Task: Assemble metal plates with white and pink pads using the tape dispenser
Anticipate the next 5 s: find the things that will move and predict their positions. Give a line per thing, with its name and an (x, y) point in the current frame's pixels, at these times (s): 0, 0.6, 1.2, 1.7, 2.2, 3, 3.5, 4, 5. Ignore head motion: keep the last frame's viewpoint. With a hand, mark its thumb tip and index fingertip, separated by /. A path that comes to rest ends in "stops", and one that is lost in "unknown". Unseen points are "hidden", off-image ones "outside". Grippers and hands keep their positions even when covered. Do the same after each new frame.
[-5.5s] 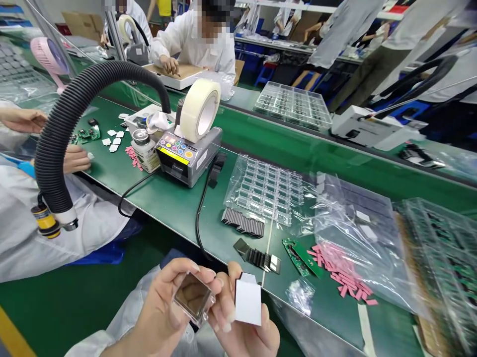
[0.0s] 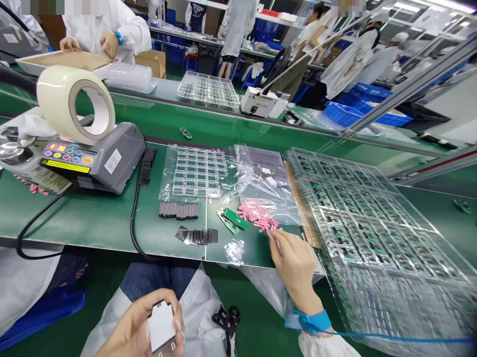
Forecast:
metal plate in clear plastic frame: hidden (164, 308) (152, 303) (158, 303) (158, 317) (159, 315) (159, 290) (144, 297) hidden
white pad: hidden (164, 304) (153, 299) (158, 301) (159, 316) (160, 314) (160, 289) (144, 296) hidden
pink pad strip: (269, 233) (173, 327) (159, 323) (159, 323) (159, 335) (159, 334) (158, 316) (156, 300) hidden
right hand: (269, 236)/(267, 233) (200, 302)/(188, 312) (181, 305)/(176, 310) (171, 345)/(175, 289) (148, 356)/(157, 290) (141, 351)/(155, 286) unknown

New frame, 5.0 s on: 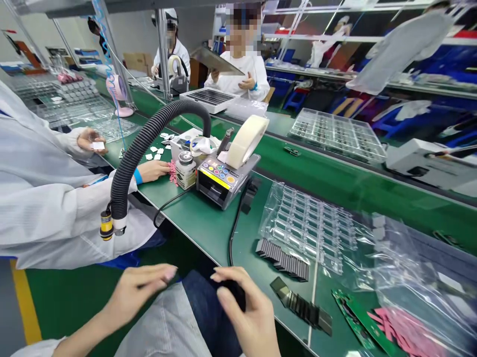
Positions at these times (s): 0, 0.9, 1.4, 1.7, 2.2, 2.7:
metal plate in clear plastic frame: hidden (182, 265) (226, 283) (229, 287) (241, 316) (244, 316)
pink pad strip: hidden (182, 253) (226, 267) (228, 270) (247, 301) (260, 316)
left hand: (163, 280)/(165, 268) (177, 252)/(185, 249) (218, 266)/(231, 265) (222, 268)/(235, 266) (234, 302)/(259, 306) (248, 321)/(248, 312)
right hand: (217, 281)/(216, 270) (222, 257)/(221, 271) (236, 290)/(231, 298) (236, 288)/(234, 297) (238, 305)/(235, 293) (250, 318)/(255, 306)

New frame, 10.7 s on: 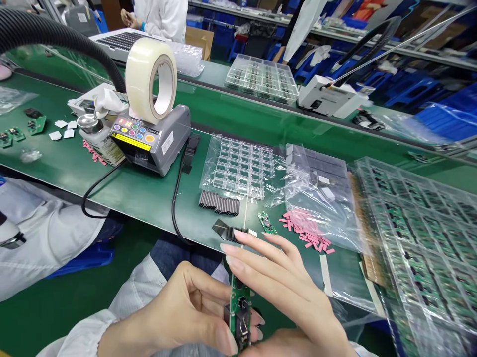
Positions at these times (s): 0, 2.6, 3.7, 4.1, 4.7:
green circuit board: (239, 307) (257, 109) (289, 111) stops
thin dark plate: hidden hidden hidden (255, 239) (257, 297)
right hand: outside/(228, 259) (257, 131)/(261, 125) (249, 170)/(245, 170) (254, 247)/(256, 229) (256, 293)/(259, 273)

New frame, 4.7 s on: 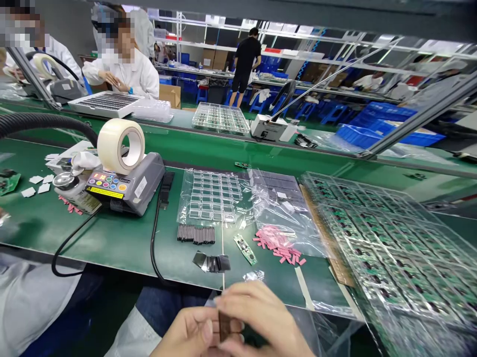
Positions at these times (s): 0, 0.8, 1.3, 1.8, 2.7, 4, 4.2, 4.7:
thin dark plate: (224, 325) (224, 350) outside (211, 326) outside (220, 345) (215, 331) (207, 312)
right hand: (225, 322)/(223, 299) (241, 326)/(236, 335) (242, 331)/(239, 347) unknown

